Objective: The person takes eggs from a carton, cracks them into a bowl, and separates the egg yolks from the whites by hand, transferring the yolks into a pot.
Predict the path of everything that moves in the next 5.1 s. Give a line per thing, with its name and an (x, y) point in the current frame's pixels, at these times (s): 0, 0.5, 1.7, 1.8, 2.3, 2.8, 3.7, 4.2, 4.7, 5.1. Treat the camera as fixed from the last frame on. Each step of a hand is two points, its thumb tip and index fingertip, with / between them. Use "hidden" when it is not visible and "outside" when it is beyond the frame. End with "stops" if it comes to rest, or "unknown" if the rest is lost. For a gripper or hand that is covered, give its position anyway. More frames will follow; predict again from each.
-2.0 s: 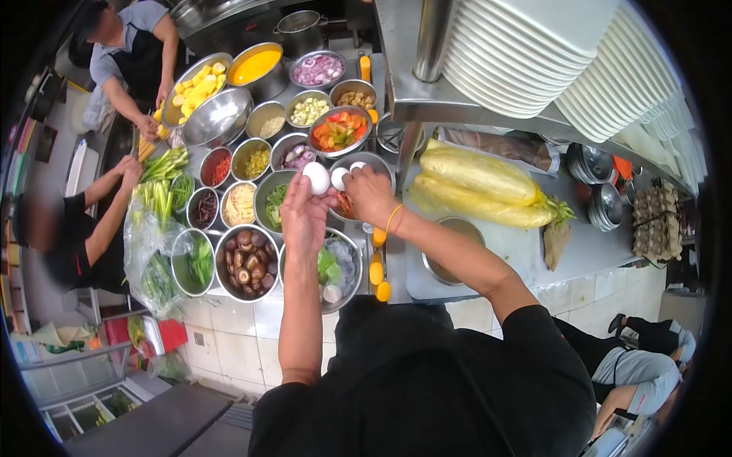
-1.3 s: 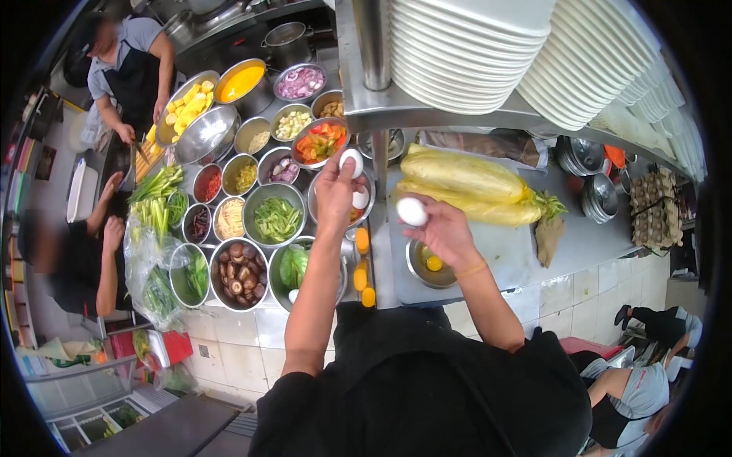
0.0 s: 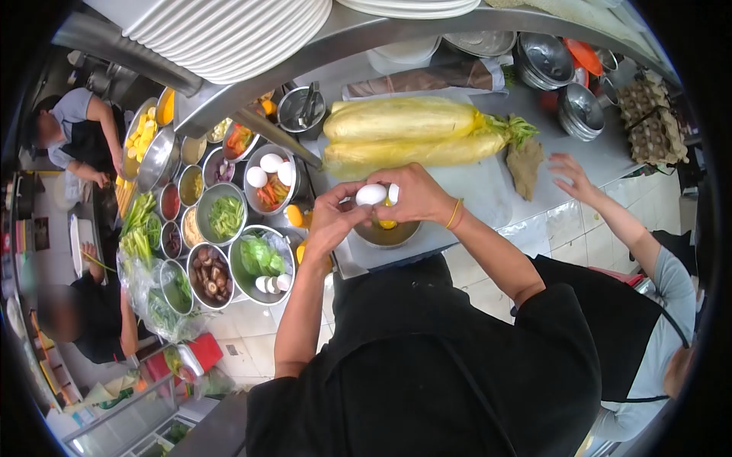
white egg: (371, 195) (377, 206) (241, 276) hidden hidden hidden hidden hidden hidden hidden
white egg: (393, 193) (395, 209) (263, 246) (252, 253) (210, 230) (246, 157) (292, 173) (368, 198) (380, 207) (378, 207)
white egg: (256, 177) (256, 177) (256, 177) (256, 177) (255, 180) (323, 179) (363, 177) (392, 201) (400, 215) (398, 216)
left hand: (370, 209)/(368, 189) (377, 216)/(373, 199) (246, 277)/(228, 261) (261, 270)/(241, 250) (211, 232)/(206, 221) (241, 157)/(242, 147) (282, 169)/(294, 160) (366, 209)/(367, 189) (379, 217)/(378, 197) (381, 215)/(376, 196)
right hand: (379, 211)/(373, 190) (385, 217)/(378, 198) (242, 268)/(248, 237) (228, 256)/(240, 232) (257, 191)/(247, 172) (312, 180)/(307, 167) (335, 189)/(330, 149) (375, 209)/(371, 189) (385, 220)/(383, 202) (382, 220)/(379, 196)

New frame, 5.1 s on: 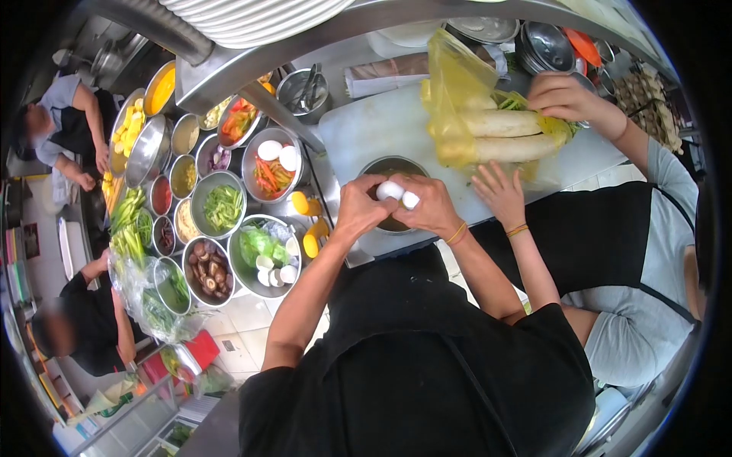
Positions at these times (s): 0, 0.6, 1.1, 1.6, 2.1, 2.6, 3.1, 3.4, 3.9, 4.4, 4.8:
white egg: (390, 191) (405, 183) (370, 218) (252, 266) hidden hidden hidden hidden hidden hidden hidden
white egg: (411, 200) (422, 192) (400, 211) (272, 251) (215, 214) (238, 119) (262, 122) (288, 160) (381, 183) stops
white egg: (289, 158) (289, 158) (289, 158) (289, 158) (281, 163) (273, 168) (375, 178) (395, 172) (408, 184) (406, 192) (405, 192)
left hand: (393, 199)/(386, 180) (384, 205)/(381, 172) (344, 246)/(332, 223) (249, 279)/(231, 263) (217, 217)/(215, 203) (237, 117)/(241, 107) (262, 119)/(267, 109) (279, 158)/(290, 143) (380, 193)/(384, 174) (384, 199)/(383, 178) (385, 201)/(383, 177)
right hand: (395, 204)/(392, 179) (415, 192)/(410, 169) (377, 227)/(382, 213) (264, 279)/(260, 239) (257, 170)/(256, 155) (275, 173)/(271, 159) (386, 161)/(360, 166) (371, 178)/(370, 165) (390, 196)/(383, 172) (390, 198)/(388, 178) (388, 199)/(386, 179)

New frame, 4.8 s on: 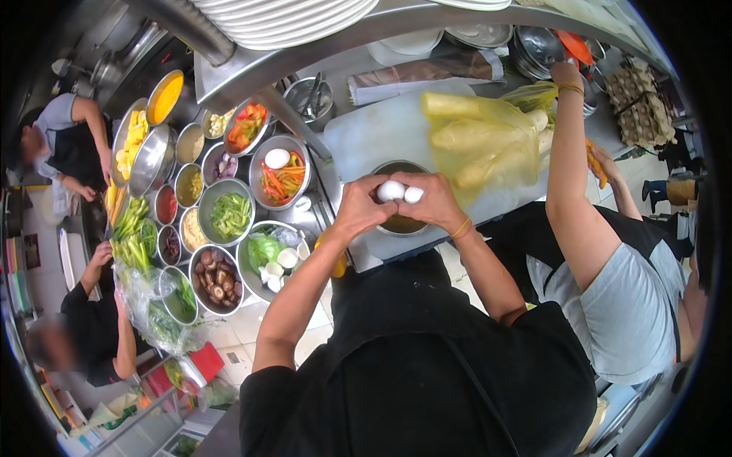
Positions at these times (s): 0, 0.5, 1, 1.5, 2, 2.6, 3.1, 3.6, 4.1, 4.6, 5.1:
white egg: (391, 191) (392, 192) (411, 174) (261, 271) hidden hidden hidden hidden hidden hidden hidden
white egg: (413, 194) (419, 194) (437, 183) (292, 239) (221, 239) (257, 134) (277, 149) (377, 188) (396, 193) stops
white egg: (277, 159) (277, 159) (277, 159) (277, 159) (272, 162) (328, 186) (414, 193) (404, 190) (416, 200) stops
left hand: (393, 203)/(390, 181) (385, 204)/(391, 180) (373, 194)/(369, 178) (260, 281)/(246, 261) (216, 242)/(212, 226) (250, 132)/(255, 122) (268, 144)/(277, 133) (376, 195)/(377, 180) (395, 203)/(395, 182) stops
right hand: (396, 202)/(395, 182) (410, 198)/(401, 179) (412, 181)/(416, 169) (277, 264)/(279, 233) (251, 182)/(252, 163) (310, 187)/(306, 177) (384, 191)/(384, 180) (387, 202)/(379, 177) (402, 205)/(401, 187) (401, 203)/(401, 183) (400, 203)/(398, 181)

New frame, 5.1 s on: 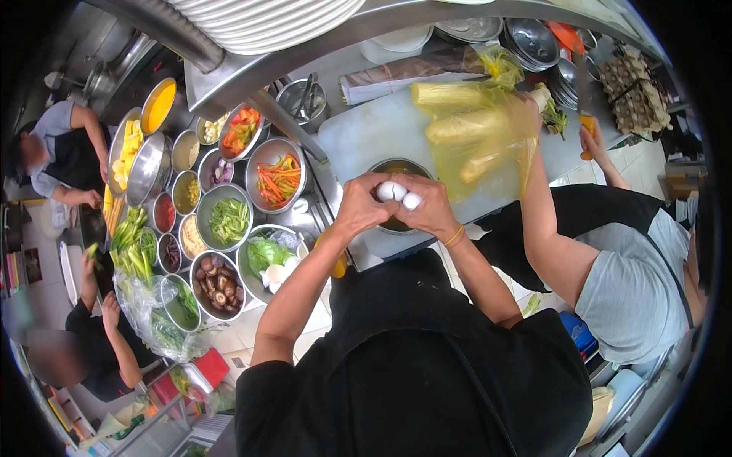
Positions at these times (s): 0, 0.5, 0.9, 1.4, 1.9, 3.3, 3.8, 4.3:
white egg: (391, 191) (413, 185) (409, 179) (418, 187) (290, 245) hidden hidden hidden
white egg: (412, 201) (429, 194) (432, 204) (439, 203) (307, 247) (310, 177) (377, 191) (388, 192)
left hand: (392, 202)/(390, 180) (386, 204)/(385, 177) (356, 191)/(364, 180) (357, 211)/(354, 187) (249, 271)/(241, 252) (305, 175)/(313, 154) (375, 202)/(379, 181) (386, 202)/(386, 179)
right hand: (397, 201)/(394, 179) (424, 195)/(414, 174) (417, 189)/(418, 172) (423, 198)/(418, 173) (293, 263)/(289, 235) (368, 196)/(359, 163) (387, 204)/(379, 180) (394, 204)/(391, 181)

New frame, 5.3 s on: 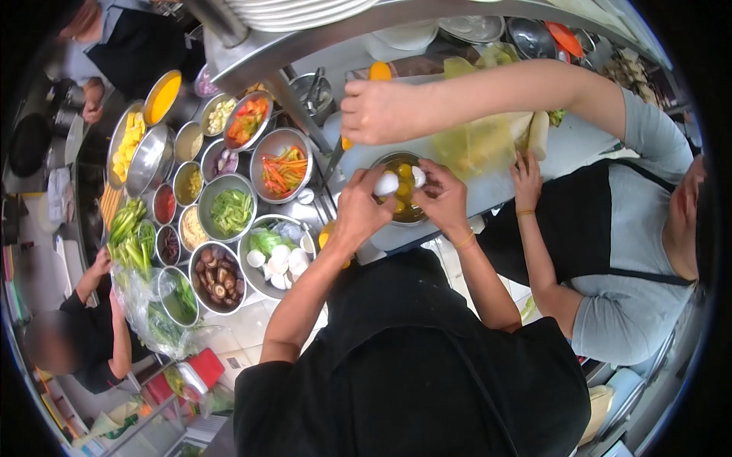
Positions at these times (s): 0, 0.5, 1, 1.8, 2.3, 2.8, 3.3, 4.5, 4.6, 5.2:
white egg: (391, 182) (270, 260) hidden hidden hidden hidden hidden hidden hidden hidden
small steel mixing bowl: (400, 190) (400, 190) (400, 190) (408, 188) (386, 198) (228, 262) (194, 267) (179, 257) (178, 254) (177, 239)
egg yolk: hidden hidden hidden hidden hidden hidden hidden (147, 269) (147, 267) (117, 258)
left hand: (391, 194)/(384, 168) (277, 267)/(263, 255) (255, 266)/(252, 266) (284, 254)/(283, 257) (315, 237)/(314, 229) (194, 293)/(189, 287) (172, 298)/(169, 288) (159, 286)/(156, 285) (159, 284)/(155, 283) (157, 267)/(156, 263)
right hand: (418, 188)/(420, 166) (308, 263)/(294, 239) (310, 254)/(315, 248) (435, 184)/(441, 191) (415, 178)/(430, 191) (221, 245)/(239, 246) (149, 272)/(152, 269) (143, 251)/(145, 257) (142, 248)/(142, 255) (109, 234)/(106, 249)

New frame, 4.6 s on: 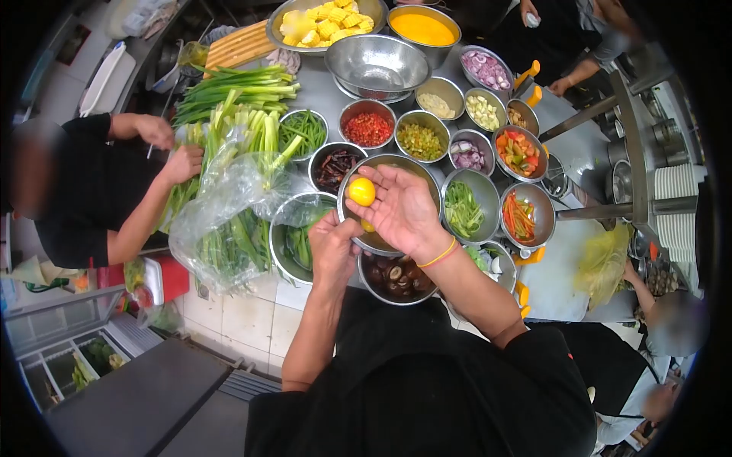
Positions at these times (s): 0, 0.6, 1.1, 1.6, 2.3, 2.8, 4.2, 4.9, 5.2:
small steel mixing bowl: (389, 203) (398, 185) (410, 160) (416, 107) (407, 117) (409, 137) (419, 128) (427, 117) (425, 115)
egg yolk: (361, 192) (401, 161) (440, 107) (432, 17) hidden hidden hidden hidden hidden
egg yolk: hidden hidden hidden hidden hidden hidden (432, 78) (449, 62) (447, 61)
left hand: (359, 224)/(356, 221) (370, 202)/(370, 195) (383, 177)/(381, 175) (386, 130)/(387, 121) (379, 143)/(380, 133) (382, 160)/(381, 154) (393, 148)/(392, 143) (404, 136)/(401, 133) (401, 134)/(399, 133)
right hand: (385, 167)/(362, 169) (426, 123)/(390, 128) (460, 72)/(426, 73) outside/(420, 4) (457, 34)/(433, 42) (430, 102)/(407, 117) (456, 52)/(419, 51) (468, 39)/(428, 36) (464, 36)/(428, 33)

